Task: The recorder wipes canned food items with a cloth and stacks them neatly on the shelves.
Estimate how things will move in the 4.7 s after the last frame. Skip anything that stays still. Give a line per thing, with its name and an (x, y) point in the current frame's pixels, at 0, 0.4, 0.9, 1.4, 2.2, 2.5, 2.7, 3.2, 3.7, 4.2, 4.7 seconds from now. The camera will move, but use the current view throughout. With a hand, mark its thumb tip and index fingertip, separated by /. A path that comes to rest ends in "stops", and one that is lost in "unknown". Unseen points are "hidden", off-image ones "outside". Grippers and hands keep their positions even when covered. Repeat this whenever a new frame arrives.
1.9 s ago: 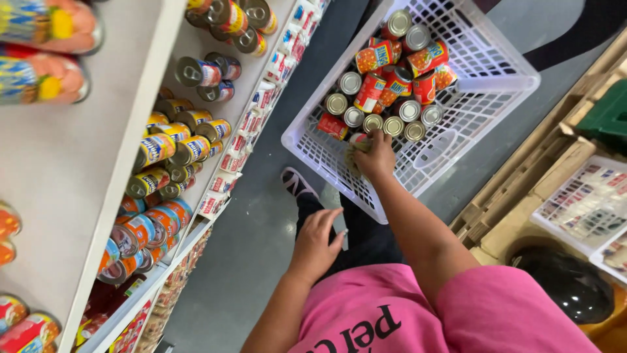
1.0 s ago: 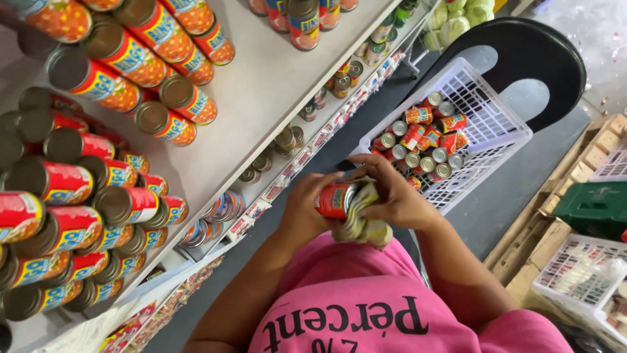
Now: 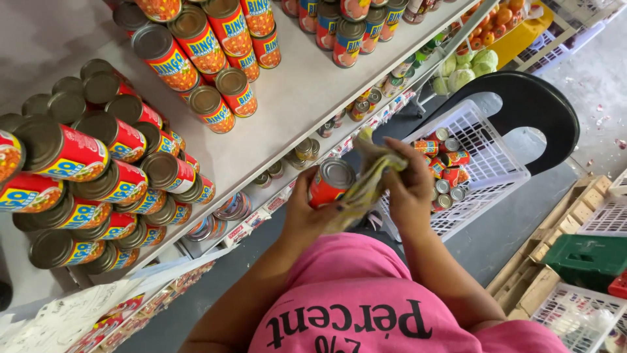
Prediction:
yellow-green striped cloth: (365, 181) (336, 162) (329, 201) (331, 202) (319, 214) (335, 215) (319, 210) (326, 211) (331, 209) (335, 199) (333, 203)
red Bingo corned beef can: (330, 183) (318, 180) (317, 162) (324, 163) (314, 168) (322, 175) (316, 168) (315, 172) (321, 175) (323, 173) (321, 181)
left hand: (351, 206)/(328, 170) (298, 172)/(318, 160) (306, 162)/(305, 147) (319, 155)/(317, 147) (315, 158)/(309, 139) (304, 158)/(318, 141) (309, 162)/(309, 145) (320, 167)/(326, 159) (313, 163)/(321, 159) (316, 169)/(315, 158) (305, 163)/(317, 158)
right hand: (384, 172)/(390, 140) (319, 219)/(309, 183) (324, 202)/(334, 155) (343, 184)/(352, 134) (317, 204)/(333, 152) (351, 171)/(343, 133) (317, 201)/(331, 148) (330, 189)/(343, 139) (341, 182)/(344, 137) (353, 160)/(351, 124) (357, 159)/(348, 126)

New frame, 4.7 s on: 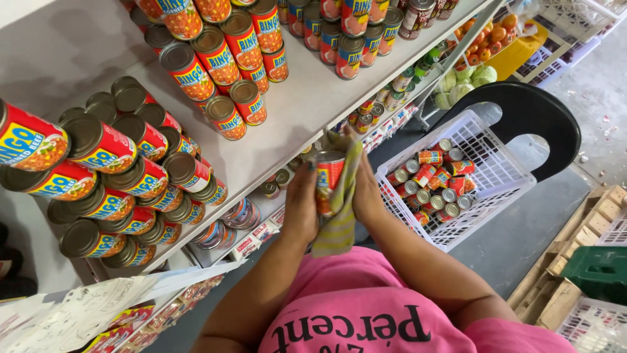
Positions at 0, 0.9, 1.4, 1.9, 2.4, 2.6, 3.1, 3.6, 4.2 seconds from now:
yellow-green striped cloth: (341, 201) (347, 215) (342, 216) (345, 229) (339, 243) (344, 208) (343, 205) (349, 214) (308, 153)
red Bingo corned beef can: (329, 180) (334, 186) (322, 186) (323, 196) (317, 194) (298, 173) (305, 183) (293, 177) (274, 125)
left hand: (313, 164)/(324, 160) (328, 173)/(333, 163) (324, 167)/(321, 157) (317, 178)/(322, 160) (324, 187)/(318, 161) (265, 148)/(296, 154) (276, 167)/(306, 170) (276, 163)/(289, 165) (292, 142)/(259, 114)
right hand: (362, 158)/(352, 130) (363, 161)/(359, 129) (351, 181)/(342, 142) (352, 188)/(345, 144) (344, 188)/(331, 160) (335, 198)/(358, 171) (315, 211)/(345, 180) (325, 200)/(326, 154) (287, 151)/(286, 109)

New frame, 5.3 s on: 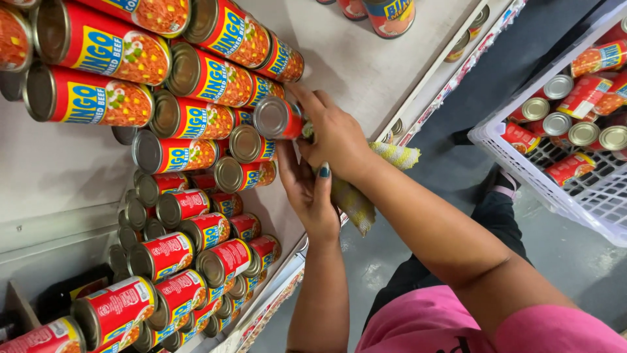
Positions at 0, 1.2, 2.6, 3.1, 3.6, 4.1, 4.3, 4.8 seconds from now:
yellow-green striped cloth: (361, 186) (456, 147) (528, 112) (577, 110) (486, 215) outside outside outside
red Bingo corned beef can: (279, 119) (293, 108) stops
red Bingo corned beef can: hidden hidden (518, 126) (559, 119) (443, 206) (394, 261) (382, 290) (388, 313)
left hand: (330, 167)/(279, 140) (443, 166)/(432, 161) (544, 173)/(544, 153) (540, 168)/(533, 116) (466, 222)/(436, 167) (429, 289)/(390, 229) (426, 318)/(381, 258) (427, 335)/(379, 289)
right hand: (301, 147)/(294, 83) (441, 144)/(472, 92) (522, 107)/(534, 106) (553, 122)/(571, 98) (467, 227)/(480, 197) outside/(403, 344) outside/(398, 338) outside

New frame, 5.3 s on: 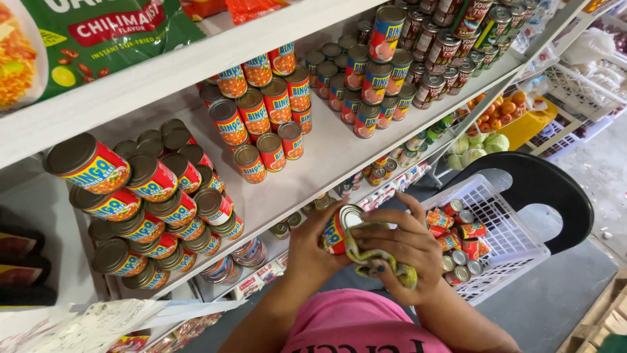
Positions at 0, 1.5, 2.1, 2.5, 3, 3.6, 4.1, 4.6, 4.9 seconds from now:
yellow-green striped cloth: (380, 260) (344, 219) (366, 200) (366, 201) (349, 222) (353, 219) (377, 190) (368, 190) (367, 190)
red Bingo corned beef can: (340, 230) (325, 212) (329, 226) (329, 221) (314, 212) (322, 213) (341, 215) stops
left hand: (360, 254)/(347, 199) (316, 208)/(320, 183) (312, 224)/(320, 190) (318, 219)/(323, 185) (314, 215)/(311, 188) (307, 205)/(320, 185) (319, 200)/(336, 189) (330, 197)/(336, 179) (320, 196)/(330, 185)
right hand: (377, 262)/(362, 248) (354, 238)/(354, 187) (381, 218)/(370, 169) (364, 213)/(363, 163) (342, 253)/(353, 180) (351, 245)/(341, 199) (378, 204)/(380, 178) (367, 198)/(368, 158) (370, 195)/(366, 154)

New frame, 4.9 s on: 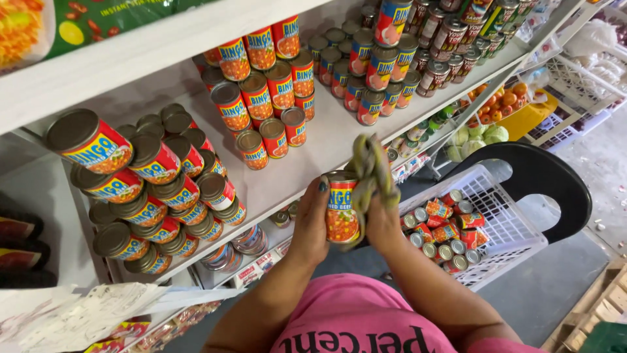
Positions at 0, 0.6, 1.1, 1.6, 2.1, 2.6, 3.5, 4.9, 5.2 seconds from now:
yellow-green striped cloth: (372, 178) (361, 192) (345, 198) (376, 198) (354, 192) (353, 178) (349, 173) (509, 206) (457, 222)
red Bingo corned beef can: (342, 207) (334, 204) (332, 198) (329, 189) (335, 134) (326, 116) (319, 114) hidden hidden
left hand: (323, 185)/(333, 175) (332, 186)/(332, 177) (318, 178)/(330, 181) (337, 197)/(323, 174) (280, 164)/(236, 150) (242, 156)/(227, 145) (245, 147)/(228, 137) (420, 225)/(424, 219) (417, 237)/(420, 229)
right hand: (376, 183)/(371, 143) (369, 220)/(356, 176) (346, 226)/(349, 179) (372, 198)/(357, 169) (325, 159)/(339, 135) (317, 141)/(332, 114) (312, 140)/(325, 107) (497, 219)/(511, 213) (448, 203)/(466, 215)

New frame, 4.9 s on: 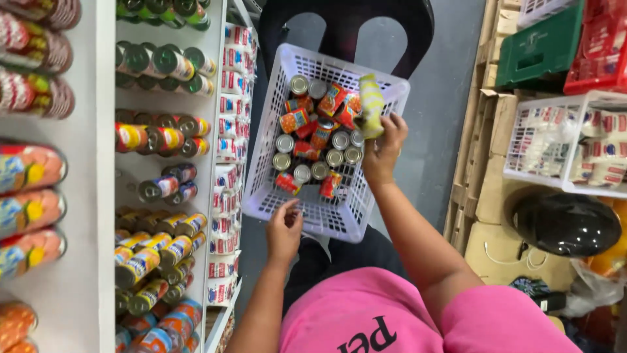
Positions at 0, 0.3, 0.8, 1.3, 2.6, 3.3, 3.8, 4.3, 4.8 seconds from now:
yellow-green striped cloth: (370, 106) (349, 120) (361, 131) (317, 157) outside outside outside outside outside
red Bingo corned beef can: (331, 100) (331, 100) (333, 110) (302, 146) hidden hidden outside outside outside
left hand: (299, 216)/(299, 201) (311, 214)/(309, 200) (322, 205)/(318, 194) (293, 183)/(271, 170) outside outside outside outside outside
right hand: (368, 133)/(377, 118) (325, 109)/(354, 100) (326, 115)/(343, 113) (312, 164)/(300, 134) outside outside outside outside outside

